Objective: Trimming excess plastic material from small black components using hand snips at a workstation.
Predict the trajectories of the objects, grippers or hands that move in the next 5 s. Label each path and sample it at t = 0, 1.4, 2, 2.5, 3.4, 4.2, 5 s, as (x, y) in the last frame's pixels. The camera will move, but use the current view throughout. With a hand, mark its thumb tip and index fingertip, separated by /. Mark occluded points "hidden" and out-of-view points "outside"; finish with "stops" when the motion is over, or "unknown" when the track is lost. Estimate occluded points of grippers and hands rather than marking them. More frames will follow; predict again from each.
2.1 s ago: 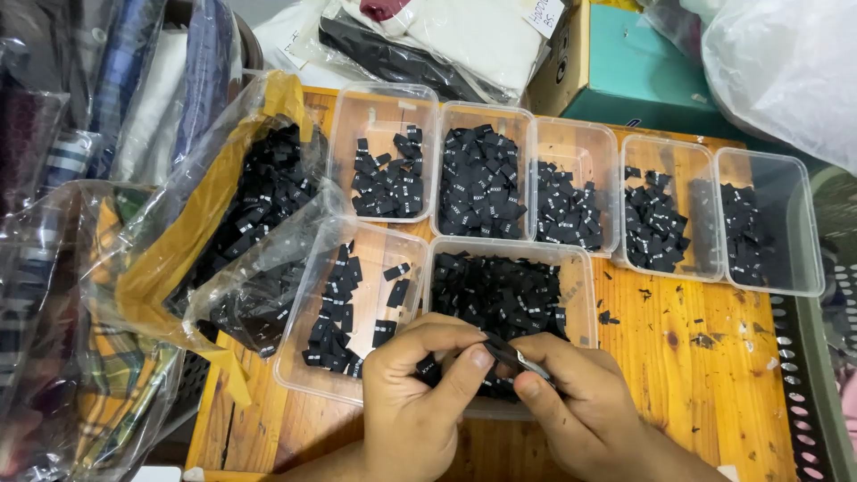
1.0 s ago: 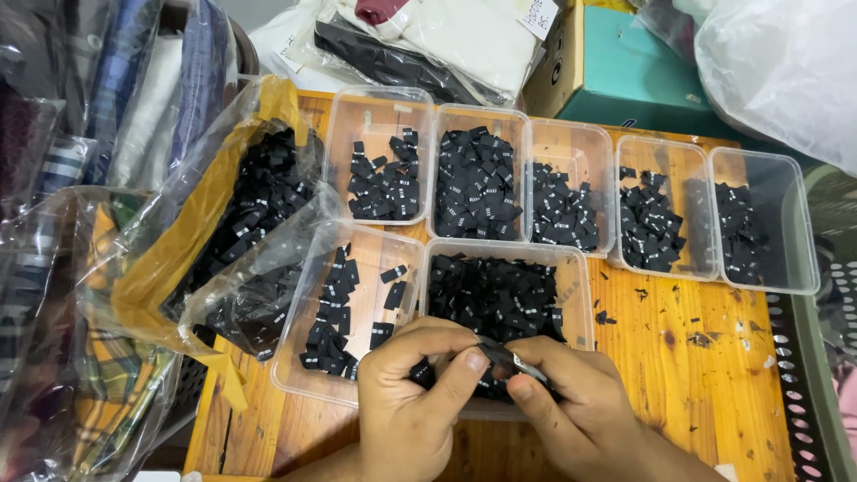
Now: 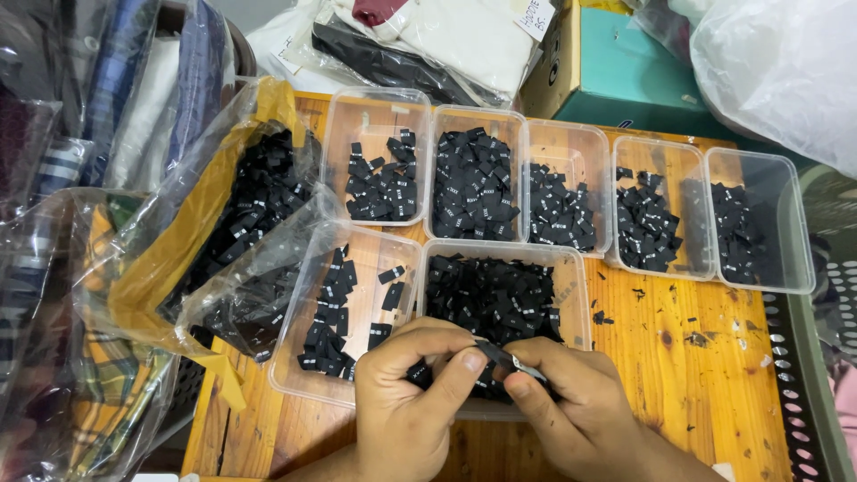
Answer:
black metal thread snips: (518, 364) (514, 361) (511, 358) (512, 359) (555, 350) (550, 314) (555, 357)
small black label: (481, 349) (479, 344) (478, 343) (481, 346) (515, 370) (519, 339) (497, 382)
small black labels with white print: (420, 372) (420, 373) (419, 374) (419, 375) (447, 395) (437, 374) (442, 388)
left hand: (477, 353)/(478, 350) (475, 351)/(477, 344) (476, 351)/(475, 348) (477, 353)/(475, 349) (520, 376)/(514, 376) (509, 362)/(503, 355) (494, 384)/(480, 386)
right hand: (516, 379)/(497, 365) (516, 376)/(494, 371) (514, 374)/(491, 371) (517, 372)/(492, 371) (526, 364)/(521, 354) (535, 329)/(529, 355) (514, 375)/(513, 363)

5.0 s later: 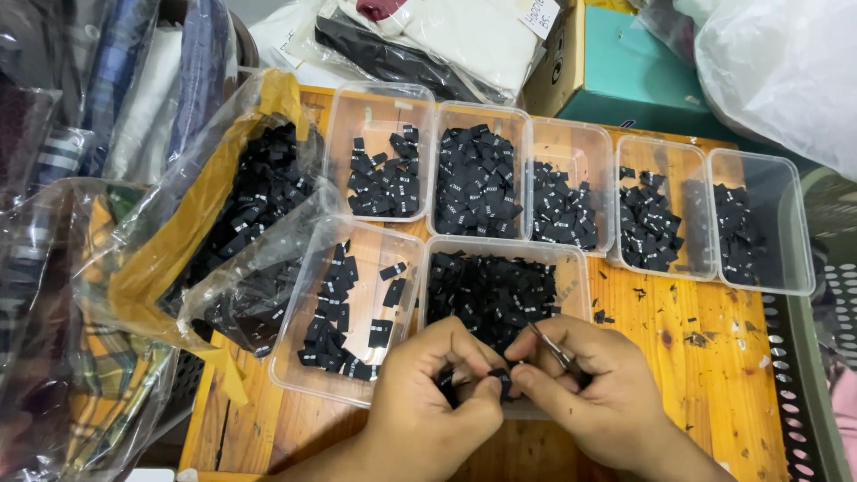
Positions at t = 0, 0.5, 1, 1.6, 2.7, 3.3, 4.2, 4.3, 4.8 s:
black metal thread snips: (558, 355) (559, 347) (569, 345) (558, 344) (514, 352) stops
small black label: (501, 379) (508, 361) (499, 358) (511, 351) (475, 334) stops
small black labels with white print: (446, 384) (444, 381) (440, 374) (444, 375) (418, 362) stops
left hand: (498, 381)/(484, 383) (509, 375)/(497, 363) (498, 362)/(492, 363) (513, 363)/(509, 339) (470, 342)/(472, 336) stops
right hand: (517, 372)/(516, 361) (518, 357)/(524, 365) (532, 353)/(526, 346) (523, 351)/(522, 357) (517, 370)/(494, 362) stops

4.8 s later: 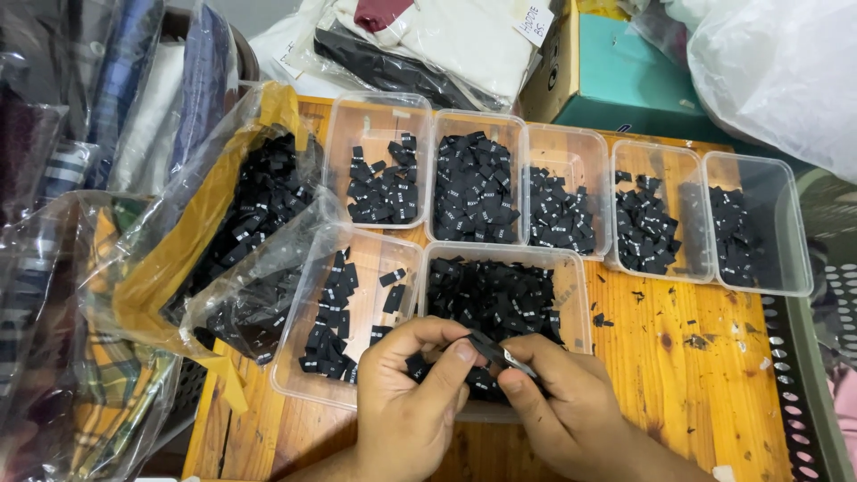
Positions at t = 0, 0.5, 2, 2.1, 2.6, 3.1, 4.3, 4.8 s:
black metal thread snips: (512, 360) (511, 359) (553, 348) (554, 347) (582, 301) (565, 217) (531, 335) (572, 309)
small black label: (473, 340) (472, 340) (511, 356) (513, 356) (545, 291) hidden hidden hidden
small black label: hidden hidden hidden hidden hidden hidden (484, 339) (512, 329)
small black labels with white print: (418, 367) (418, 366) hidden hidden (419, 350) (423, 350) (480, 348) (470, 348)
left hand: (467, 347)/(469, 338) (466, 346)/(467, 340) (508, 364)/(509, 344) (511, 364)/(513, 348) (399, 316)/(453, 296) (389, 318)/(461, 275) (463, 301)/(510, 273) (496, 317)/(522, 297)
right hand: (512, 377)/(495, 364) (509, 377)/(496, 364) (520, 358)/(519, 357) (521, 358)/(522, 360) (544, 298)/(545, 306) (539, 221)/(539, 178) (494, 352)/(493, 312) (524, 326)/(530, 329)

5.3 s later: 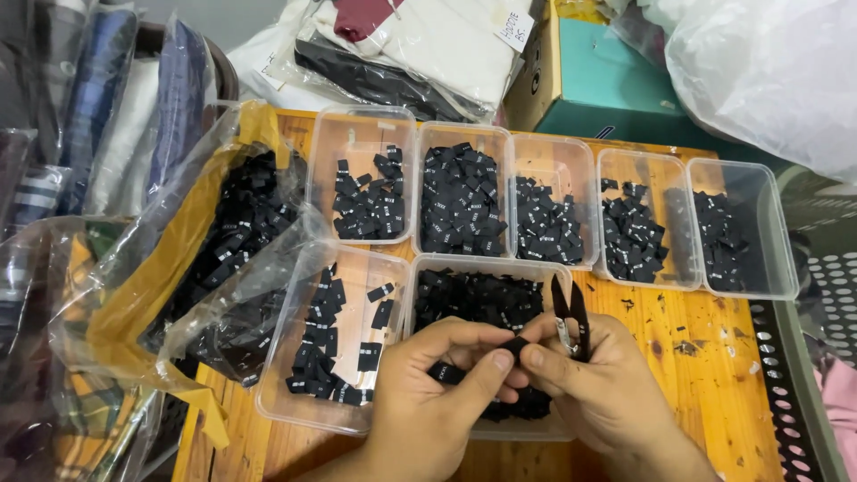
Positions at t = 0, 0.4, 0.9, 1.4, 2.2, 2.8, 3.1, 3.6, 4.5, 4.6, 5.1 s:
black metal thread snips: (572, 329) (560, 338) (499, 360) (503, 369) (506, 373) (509, 373) (511, 373) (508, 362) (556, 346) (564, 325) (563, 334)
small black label: (514, 348) (486, 337) (469, 338) (473, 351) (475, 356) (476, 354) (477, 353) (474, 343) (519, 350) (519, 347) (492, 362)
small black labels with white print: (446, 374) (432, 367) (419, 377) (426, 383) (428, 386) (426, 385) (427, 383) (420, 382) (452, 390) (451, 386) (442, 380)
left hand: (508, 354)/(513, 341) (485, 341)/(487, 344) (463, 342)/(470, 345) (471, 353)/(475, 360) (471, 358)/(474, 358) (471, 356)/(474, 360) (471, 354)/(474, 358) (471, 345)/(473, 359) (526, 379)/(514, 337) (530, 382)/(510, 334) (502, 367)/(477, 374)
right hand: (528, 354)/(523, 343) (526, 339)/(513, 336) (507, 377)/(487, 388) (509, 389)/(488, 396) (507, 393)/(490, 396) (509, 392)/(493, 392) (509, 392)/(495, 388) (518, 378)/(502, 395) (531, 353)/(542, 376) (544, 337)/(545, 357) (545, 349)/(528, 340)

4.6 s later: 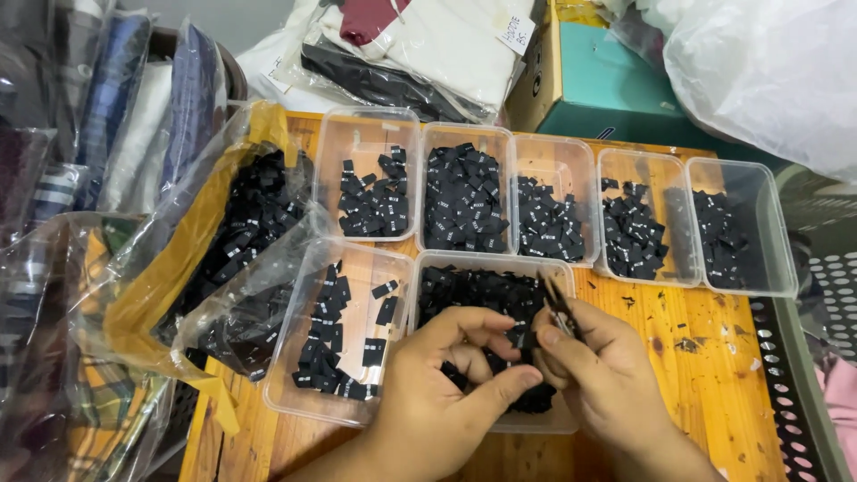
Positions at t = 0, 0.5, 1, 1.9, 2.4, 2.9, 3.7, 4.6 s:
black metal thread snips: (564, 317) (562, 326) (566, 342) (556, 325) (535, 342) (525, 355) stops
small black label: (520, 337) (494, 351) (507, 358) (511, 339) (488, 328) (490, 336) stops
small black labels with white print: (454, 375) (445, 368) (448, 377) (441, 368) (428, 363) stops
left hand: (531, 370)/(511, 325) (503, 356)/(478, 363) (513, 364)/(520, 364) (508, 352)/(510, 332) (484, 332)/(488, 333) (485, 340)/(489, 340) (485, 341)/(486, 338) (487, 341)/(490, 345)
right hand: (544, 329)/(545, 349) (545, 340)/(529, 332) (525, 364)/(529, 353) (523, 341)/(522, 353) (552, 344)/(512, 347) (526, 373)/(512, 354) stops

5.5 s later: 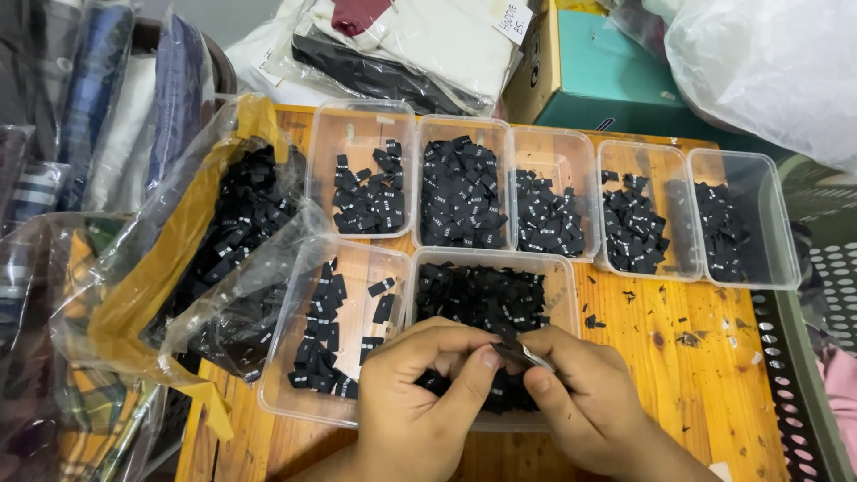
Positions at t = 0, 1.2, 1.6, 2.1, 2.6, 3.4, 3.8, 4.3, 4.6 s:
black metal thread snips: (528, 353) (524, 353) (524, 354) (523, 355) (553, 348) (587, 343) (564, 347) stops
small black label: (498, 348) (494, 345) (493, 345) (492, 344) (504, 341) (527, 351) (519, 347) stops
small black labels with white print: (433, 382) (430, 380) (429, 380) (428, 380) (431, 377) (448, 390) (444, 383) stops
left hand: (492, 350)/(501, 346) (490, 349)/(494, 346) (487, 349)/(491, 349) (486, 347)/(490, 351) (494, 344)/(504, 333) (515, 363)/(516, 353) stops
right hand: (533, 371)/(512, 361) (531, 369)/(512, 368) (528, 371)/(509, 361) (528, 370)/(513, 361) (546, 367)/(527, 352) (544, 339)/(548, 336) (529, 356)/(529, 356) (525, 353)/(528, 353) (522, 355)/(524, 346)

